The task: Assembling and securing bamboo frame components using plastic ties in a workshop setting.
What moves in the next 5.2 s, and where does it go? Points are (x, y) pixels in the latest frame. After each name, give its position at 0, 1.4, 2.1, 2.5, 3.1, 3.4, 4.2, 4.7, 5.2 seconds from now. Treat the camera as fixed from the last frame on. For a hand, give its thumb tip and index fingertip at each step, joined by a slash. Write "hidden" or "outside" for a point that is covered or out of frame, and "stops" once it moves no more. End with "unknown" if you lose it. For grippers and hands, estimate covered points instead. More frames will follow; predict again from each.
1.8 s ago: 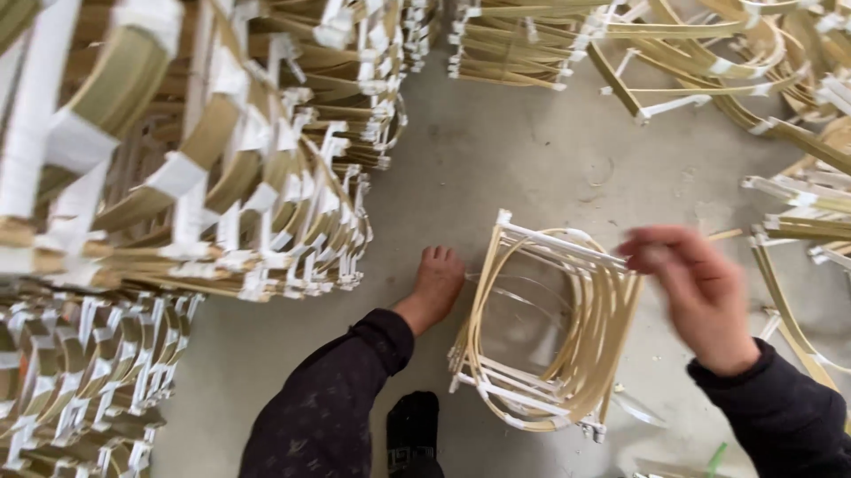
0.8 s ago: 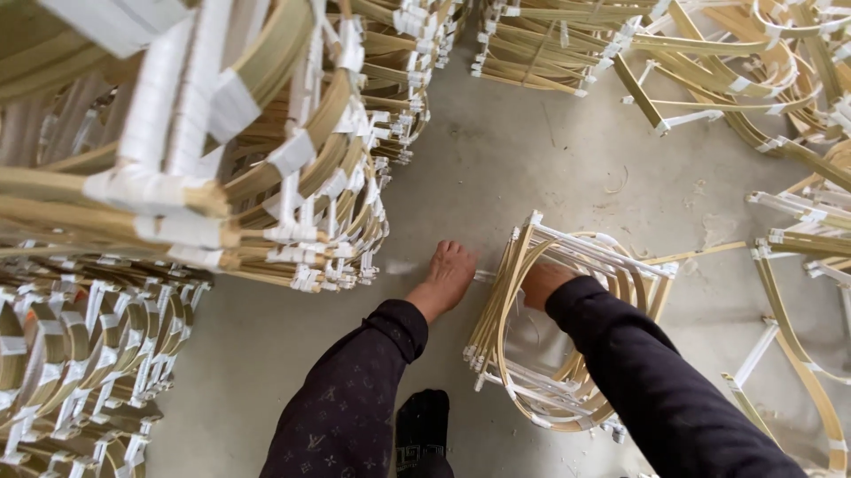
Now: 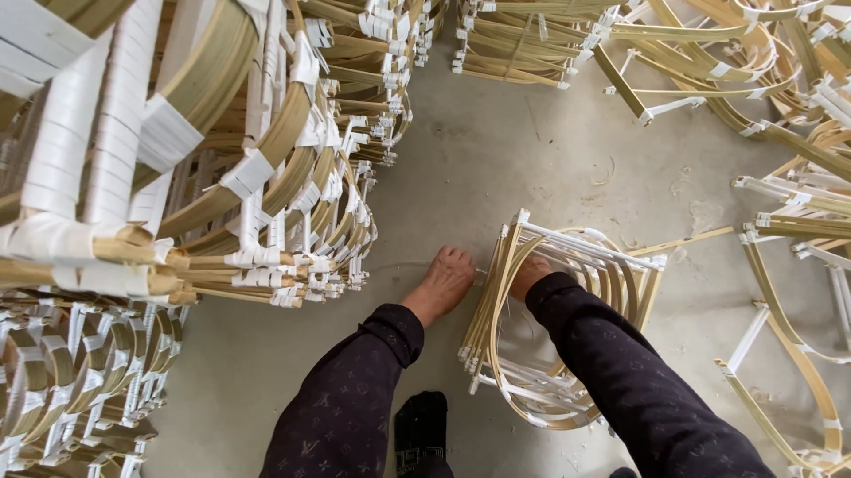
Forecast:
translucent plastic tie: (483, 272) (507, 280) (533, 297) (534, 296) (534, 275) (533, 292) (511, 278) (522, 279) (516, 270)
left hand: (457, 280)/(459, 279) (458, 295)/(466, 290) (512, 295)/(526, 287) (523, 296)/(531, 290) (516, 274)/(526, 278) (517, 294)/(524, 292) (484, 293)/(495, 289) (496, 272)/(494, 273) (489, 263)/(487, 266)
right hand: (516, 282)/(510, 272) (536, 307)/(528, 295) (527, 302)/(525, 297) (534, 295)/(532, 285) (532, 291)/(536, 269) (521, 296)/(512, 279) (522, 271)/(520, 275) (539, 265)/(533, 274) (527, 263)/(519, 262)

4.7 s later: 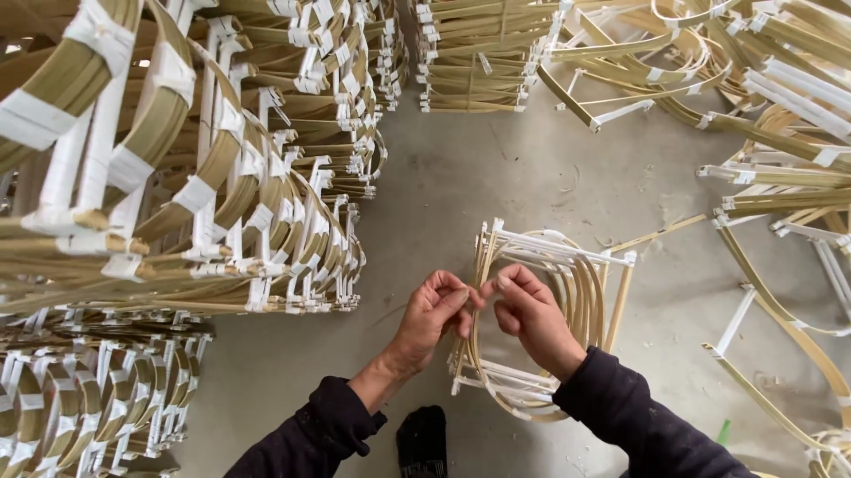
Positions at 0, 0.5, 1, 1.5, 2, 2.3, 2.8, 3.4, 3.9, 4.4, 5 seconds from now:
translucent plastic tie: (479, 292) (476, 285) (471, 294) (470, 294) (475, 291) (470, 295) (472, 291) (494, 281) stops
translucent plastic tie: hidden hidden hidden hidden hidden hidden hidden hidden (575, 329) (602, 340) (601, 304)
left hand: (462, 289)/(461, 291) (459, 282)/(457, 284) (466, 286)/(467, 288) (468, 294)/(466, 289) (471, 295)/(472, 291) (467, 294)/(468, 289) (469, 299)/(467, 293) (488, 328)/(478, 286) (521, 306)/(524, 301) (482, 315)/(489, 300) (524, 310)/(506, 312)
right hand: (503, 278)/(499, 287) (491, 278)/(485, 277) (473, 300)/(470, 292) (481, 296)/(477, 292) (482, 292)/(482, 286) (479, 300)/(479, 291) (484, 293)/(476, 294) (509, 285)/(515, 261) (583, 318)/(591, 316) (655, 352)/(650, 349) (614, 313)/(607, 306)

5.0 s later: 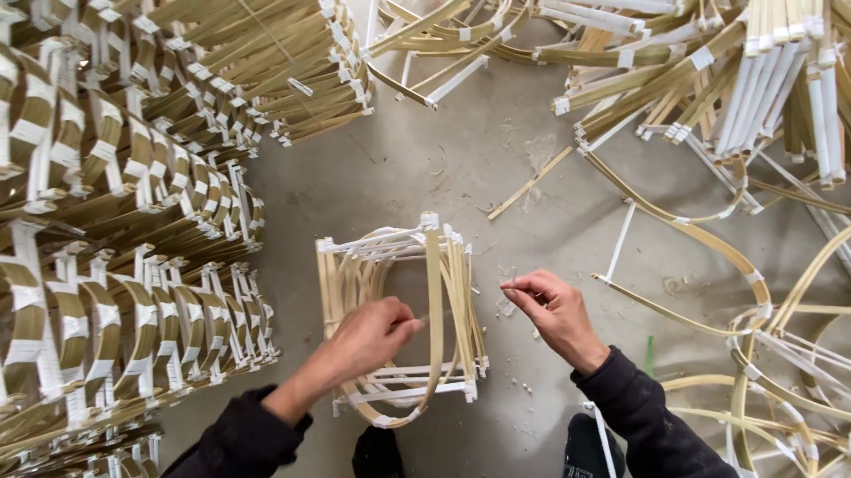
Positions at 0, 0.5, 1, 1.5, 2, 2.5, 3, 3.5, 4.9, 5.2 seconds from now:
translucent plastic tie: (495, 289) (497, 304) (493, 314) (488, 325) (495, 302) (482, 304) (472, 294) (478, 302) (493, 291) (487, 301)
left hand: (417, 324)/(406, 329) (490, 325)/(497, 302) (478, 326)/(485, 319) (474, 323)/(485, 316) (474, 316)/(483, 311) (473, 323)/(480, 318) (460, 307)/(465, 308) (459, 301)/(465, 313) (479, 305)/(472, 304) (474, 306)/(472, 304)
right hand: (512, 293)/(506, 287) (518, 323)/(513, 315) (489, 282)/(483, 263) (487, 336)/(469, 316) (512, 294)/(504, 282) (487, 305)/(487, 307) (488, 273)/(491, 285) (499, 265)/(496, 277) (495, 298)/(488, 297) (492, 308)/(489, 299)

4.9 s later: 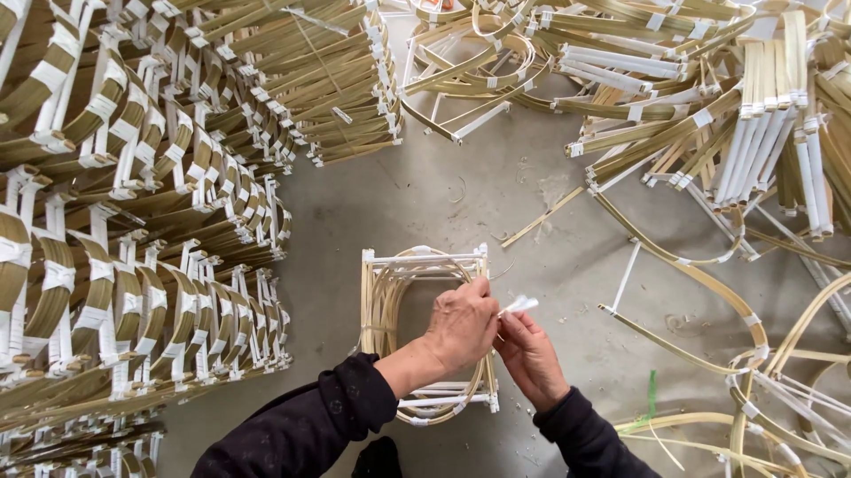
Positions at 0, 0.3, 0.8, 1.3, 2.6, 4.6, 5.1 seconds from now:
bundle of arched bamboo frames: (427, 332) (427, 332) (427, 332) (427, 332) outside hidden hidden
translucent plastic tie: (509, 308) (503, 317) (493, 314) (496, 321) hidden hidden hidden
left hand: (495, 320)/(488, 319) (490, 322)/(488, 319) (489, 315)/(486, 315) (492, 327)/(488, 316) outside/(324, 447) outside (115, 454)/(113, 444)
right hand: (510, 316)/(503, 314) (508, 322)/(506, 313) (498, 323)/(493, 318) (506, 320)/(493, 318) (562, 314)/(555, 314) unknown

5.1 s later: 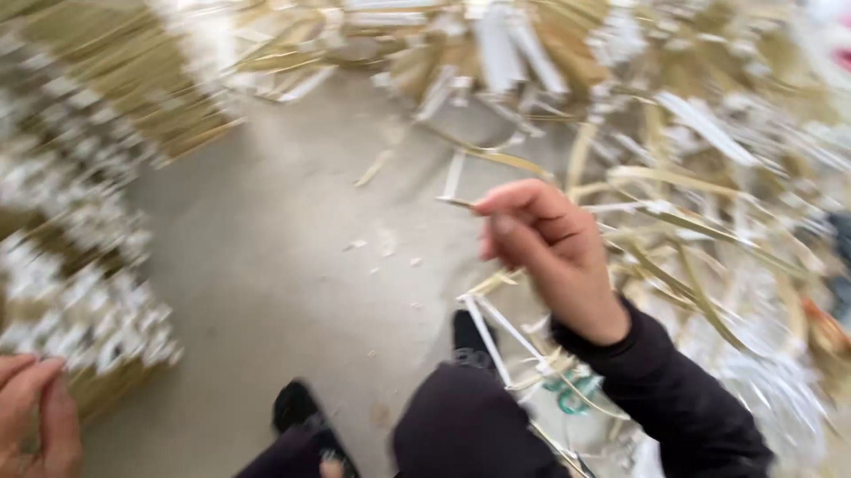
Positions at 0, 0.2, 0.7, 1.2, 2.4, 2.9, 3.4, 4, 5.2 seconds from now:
pair of translucent plastic ties: hidden hidden (677, 385) (669, 443) (314, 231) (385, 289) hidden hidden (346, 286)
arched bamboo frame with white crossbar: (495, 183) (495, 183) (495, 183) (495, 183) (495, 183) (495, 183) (479, 218) (399, 139) (342, 279)
left hand: (58, 402)/(54, 392) (196, 280)/(200, 269) (342, 348)/(344, 338) (336, 341)/(351, 327) (312, 240)/(325, 223) (303, 297)/(308, 310) (357, 383)/(364, 389) (377, 363)/(388, 363) (334, 278)/(344, 307)
right hand: (508, 219)/(493, 207) (689, 232)/(682, 224) (678, 390)/(675, 405) (678, 435)/(675, 441) (334, 231)/(334, 224) (489, 254)/(496, 257) (468, 234)/(476, 237) (409, 144)/(402, 137) (362, 289)/(354, 278)

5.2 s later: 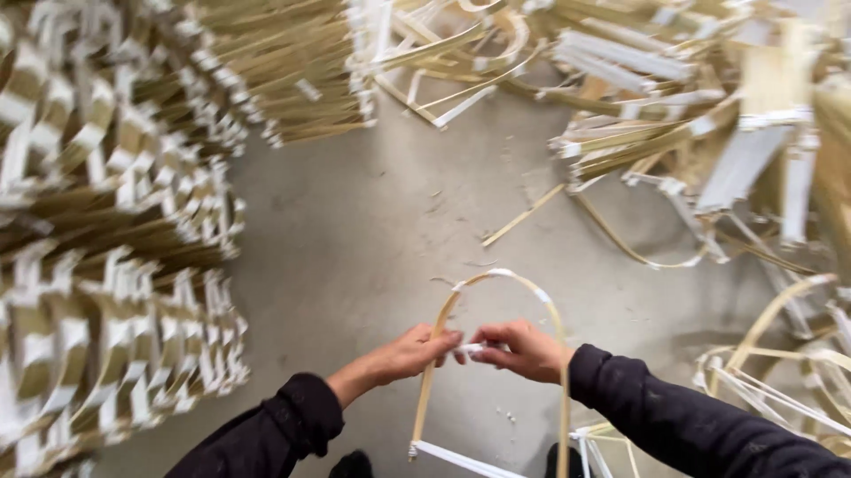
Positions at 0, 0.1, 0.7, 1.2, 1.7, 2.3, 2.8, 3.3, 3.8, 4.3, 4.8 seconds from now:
pair of translucent plastic ties: (469, 349) (470, 334) (478, 317) stops
arched bamboo frame with white crossbar: (492, 372) (480, 361) (479, 345) (476, 339) stops
arched bamboo frame with white crossbar: (636, 219) (636, 219) (634, 227) (497, 301) (474, 344) stops
arched bamboo frame with white crossbar: hidden hidden hidden (617, 198) (610, 221) (476, 338) stops
arched bamboo frame with white crossbar: hidden hidden hidden hidden hidden hidden (618, 91) (471, 349) stops
arched bamboo frame with white crossbar: hidden hidden hidden hidden hidden hidden hidden (655, 154) (654, 171) (613, 129) (463, 307)
left hand: (456, 333)/(455, 361) (438, 328)/(435, 351) (428, 340)/(418, 313) (417, 301)/(417, 304) (422, 332)/(411, 307) (422, 325)/(409, 312) (425, 330)/(423, 304) (413, 307)/(424, 309) (431, 324)/(429, 307) (458, 271)/(446, 249) (380, 283)/(422, 290)
right hand: (485, 356)/(475, 336) (510, 333)/(505, 340) (588, 256)/(607, 233) (558, 302)/(542, 306) (601, 264)/(602, 267) (543, 234)/(528, 208) (664, 132)/(665, 144) (529, 279)/(528, 293) (630, 185)/(632, 187) (654, 112)/(671, 104) (548, 287)/(537, 280)

